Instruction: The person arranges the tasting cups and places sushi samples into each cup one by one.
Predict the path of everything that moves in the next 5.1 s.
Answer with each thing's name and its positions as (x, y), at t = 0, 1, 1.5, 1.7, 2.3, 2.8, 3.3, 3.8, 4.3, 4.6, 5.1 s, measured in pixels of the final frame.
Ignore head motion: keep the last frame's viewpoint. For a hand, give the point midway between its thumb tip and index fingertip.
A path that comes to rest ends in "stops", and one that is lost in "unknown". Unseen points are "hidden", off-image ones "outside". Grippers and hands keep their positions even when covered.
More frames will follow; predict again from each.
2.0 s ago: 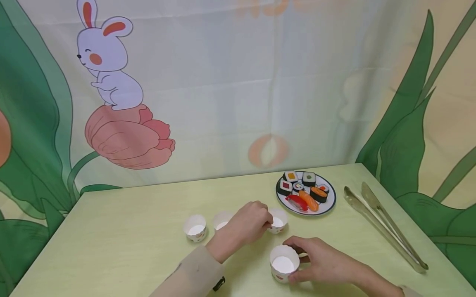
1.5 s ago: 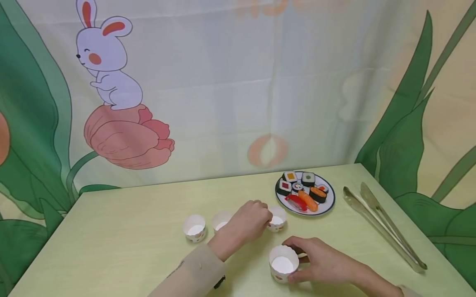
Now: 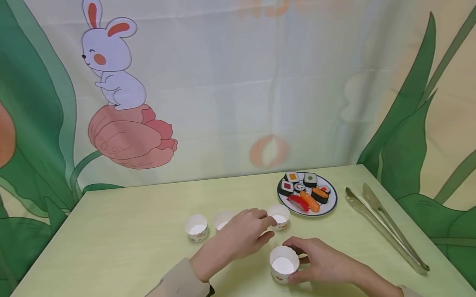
white patterned paper cup: (284, 262) (278, 262) (275, 262) (274, 262) (274, 260) (274, 260) (273, 258) (271, 255) (269, 252) (264, 251) (252, 250)
left hand: (265, 222) (260, 248) (256, 255) (254, 256) (254, 257) (253, 255) (254, 251) (253, 248) (251, 247) (248, 246) (236, 247)
right hand: (273, 251) (267, 251) (264, 251) stops

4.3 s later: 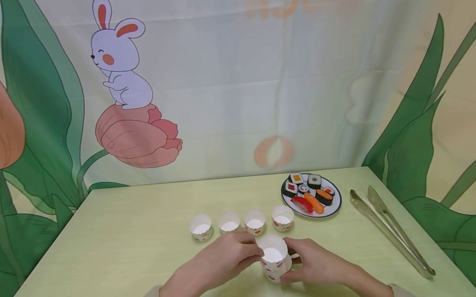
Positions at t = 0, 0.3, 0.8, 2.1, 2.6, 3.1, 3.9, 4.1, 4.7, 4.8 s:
white patterned paper cup: (273, 252) (269, 252) (256, 251) (222, 256) (209, 257) (200, 258) stops
left hand: (255, 247) (252, 246) (240, 247) (209, 253) (198, 252) (191, 252) (191, 253) (193, 259) (194, 252) (197, 248)

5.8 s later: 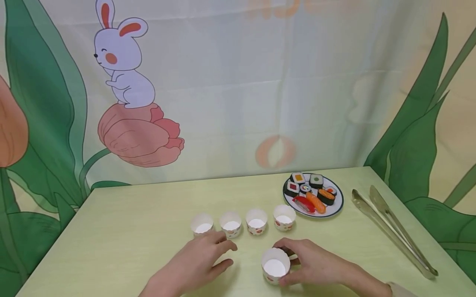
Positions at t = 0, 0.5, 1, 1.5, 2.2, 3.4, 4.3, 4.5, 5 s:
white patterned paper cup: (275, 265) (275, 266) (274, 267) (274, 267) (274, 267) (268, 260) (245, 249) (242, 248) (236, 250)
left hand: (229, 245) (244, 248) (250, 250) (254, 258) (251, 260) (246, 255) (229, 248) (228, 247) (217, 247)

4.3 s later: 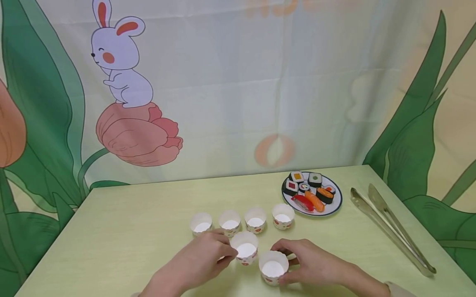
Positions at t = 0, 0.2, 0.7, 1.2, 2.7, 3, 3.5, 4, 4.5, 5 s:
white patterned paper cup: (244, 248) (241, 247) (234, 249) stops
left hand: (228, 247) (226, 246) (216, 246) (214, 247) (235, 247) (248, 252) (255, 256) (256, 259) stops

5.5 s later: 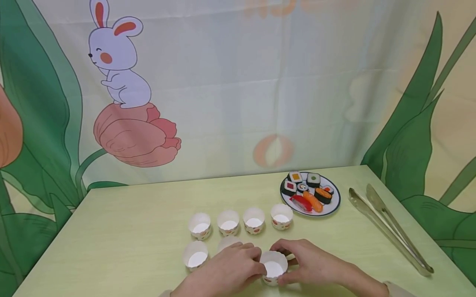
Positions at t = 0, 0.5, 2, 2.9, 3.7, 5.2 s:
white patterned paper cup: (273, 267) (272, 267) (273, 259) (266, 247) (257, 243) (259, 248)
white patterned paper cup: hidden hidden (277, 271) (283, 261) (287, 267) (284, 272)
left hand: (252, 263) (253, 263) (252, 255) (248, 245) (240, 241) (246, 245)
right hand: (263, 254) (262, 255) (264, 252) (270, 248) (274, 253) (272, 257)

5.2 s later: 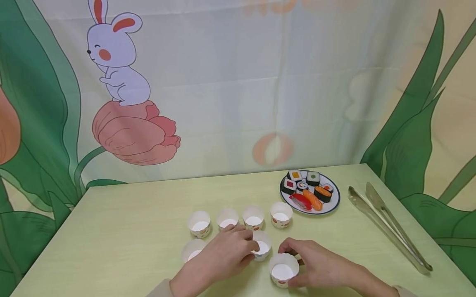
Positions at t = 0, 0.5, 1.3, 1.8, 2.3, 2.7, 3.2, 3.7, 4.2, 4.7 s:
white patterned paper cup: (283, 271) (289, 254) (292, 239) stops
left hand: (246, 243) (245, 243) (238, 228) (221, 213) (206, 205) (199, 206) (197, 208) (197, 211) stops
right hand: (272, 256) (277, 241) (278, 228) (278, 231) (283, 228) (292, 224) (304, 220) (315, 212) (331, 203) (349, 199)

